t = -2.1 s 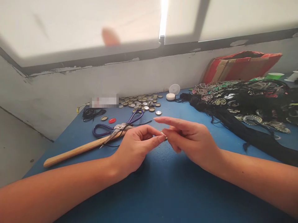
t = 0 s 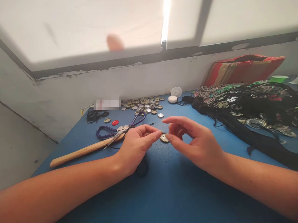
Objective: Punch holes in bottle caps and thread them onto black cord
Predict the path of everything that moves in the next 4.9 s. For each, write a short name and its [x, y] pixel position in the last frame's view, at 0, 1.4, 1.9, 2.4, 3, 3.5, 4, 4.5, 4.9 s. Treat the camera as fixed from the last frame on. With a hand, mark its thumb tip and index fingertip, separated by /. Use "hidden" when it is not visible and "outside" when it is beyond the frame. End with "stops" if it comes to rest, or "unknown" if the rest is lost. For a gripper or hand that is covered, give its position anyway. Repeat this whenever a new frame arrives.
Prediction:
left hand: [163, 130]/[159, 137] [170, 141]/[168, 139] [163, 132]/[160, 136] [166, 133]/[165, 135] [164, 131]/[160, 136] [166, 134]/[163, 139] [167, 135]/[163, 140] [162, 132]/[159, 137] [165, 134]/[162, 139]
right hand: [169, 135]/[163, 124] [168, 135]/[157, 122] [169, 135]/[163, 121] [171, 133]/[162, 126] [172, 132]/[163, 121] [170, 136]/[161, 130] [170, 131]/[161, 125] [166, 142]/[163, 136] [167, 139]/[160, 136]

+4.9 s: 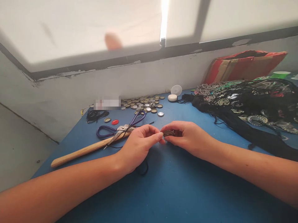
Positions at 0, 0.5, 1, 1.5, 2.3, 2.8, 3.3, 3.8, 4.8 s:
left hand: [165, 133]/[162, 138] [163, 131]/[162, 137] [163, 132]/[161, 136] [162, 131]/[160, 136] [163, 131]/[161, 137] [163, 131]/[161, 136] [164, 132]/[163, 137] [165, 132]/[163, 137] [168, 138]/[167, 139]
right hand: [167, 138]/[160, 134] [166, 139]/[157, 129] [165, 137]/[157, 127] [165, 137]/[157, 128] [165, 140]/[155, 130] [171, 138]/[156, 132] [165, 136]/[159, 130] [171, 136]/[158, 128] [172, 131]/[162, 117]

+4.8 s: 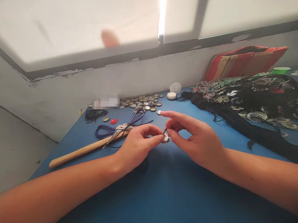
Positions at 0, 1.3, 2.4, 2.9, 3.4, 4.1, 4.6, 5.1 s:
flattened metal bottle cap: [166, 138] [162, 128] [162, 137] [157, 143] stops
length of black cord: [145, 168] [117, 135] stops
left hand: [167, 136]/[166, 138] [164, 133]/[163, 138] [161, 130]/[162, 137] [164, 130]/[163, 137] [167, 134]/[164, 138] [165, 132]/[162, 134] [167, 135]/[163, 138] [165, 130]/[160, 139]
right hand: [171, 130]/[160, 115] [165, 131]/[159, 124] [164, 135]/[159, 127] [163, 132]/[159, 126] [166, 130]/[157, 127] [169, 130]/[162, 126] [167, 131]/[159, 129] [169, 133]/[160, 128]

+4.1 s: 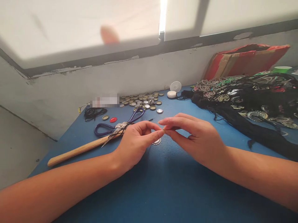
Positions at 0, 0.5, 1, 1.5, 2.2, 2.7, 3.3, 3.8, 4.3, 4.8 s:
flattened metal bottle cap: [157, 141] [157, 141] [157, 141] [157, 141] [155, 140] [161, 132] [162, 127] [161, 128] [161, 131] [164, 133]
length of black cord: [115, 133] [115, 133] [115, 133] [116, 133] [157, 121] [117, 132] stops
left hand: [165, 130]/[161, 132] [167, 134]/[163, 136] [165, 129]/[159, 137] [167, 133]/[163, 137] [156, 124]/[153, 130] [160, 128]/[154, 135] [162, 131]/[158, 136] [161, 129]/[158, 135] [161, 129]/[158, 134] [164, 130]/[161, 134]
right hand: [169, 129]/[161, 124] [167, 130]/[159, 128] [169, 131]/[160, 127] [168, 126]/[159, 124] [158, 143]/[155, 139] [160, 134]/[155, 130] [161, 131]/[155, 126] [162, 133]/[154, 126] [165, 132]/[154, 126] [166, 130]/[156, 128]

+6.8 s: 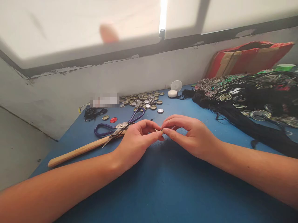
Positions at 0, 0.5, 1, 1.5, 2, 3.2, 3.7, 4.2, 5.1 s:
flattened metal bottle cap: [158, 131] [165, 124] [172, 136] [181, 141] [158, 112] [139, 104] [124, 98] [128, 111] [125, 116]
length of black cord: [161, 129] [158, 133] [162, 139] [174, 153] [168, 117] [155, 110] [141, 104] [151, 115] [149, 117]
left hand: [165, 132]/[162, 131] [165, 139]/[163, 117] [185, 206]/[213, 182] outside [137, 108]/[139, 105] [115, 95]/[113, 94] [97, 76]/[93, 81] [115, 87]/[124, 105] [128, 102]/[119, 118]
right hand: [165, 131]/[162, 134] [171, 116]/[169, 121] [169, 120]/[169, 127] [172, 121]/[175, 129] [178, 109]/[178, 115] [176, 110]/[178, 116] [173, 111]/[177, 118] [172, 112]/[175, 119] [172, 113]/[175, 120]

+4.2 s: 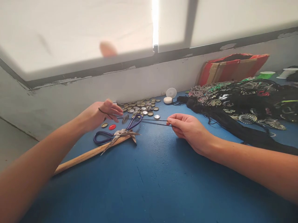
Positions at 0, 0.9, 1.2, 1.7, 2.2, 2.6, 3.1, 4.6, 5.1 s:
flattened metal bottle cap: [125, 118] [123, 124] [134, 116] [150, 148] [139, 114] [130, 115] [132, 131] hidden hidden
length of black cord: [147, 122] [145, 123] [149, 121] [139, 139] [147, 117] [140, 117] [147, 126] [155, 157] [153, 129]
left hand: [114, 98]/[122, 113] [125, 110]/[117, 125] [133, 140]/[130, 113] [116, 97]/[118, 113] [91, 87]/[92, 95] [89, 90]/[92, 96] [115, 115]/[116, 117] [156, 131]/[157, 145] [156, 133]/[159, 141]
right hand: [166, 119]/[169, 125] [166, 120]/[169, 126] [164, 123]/[166, 130] [169, 119]/[171, 124] [170, 117]/[172, 122] [166, 119]/[169, 123] [167, 118]/[169, 121] [159, 138]/[158, 132] [160, 135]/[160, 127]

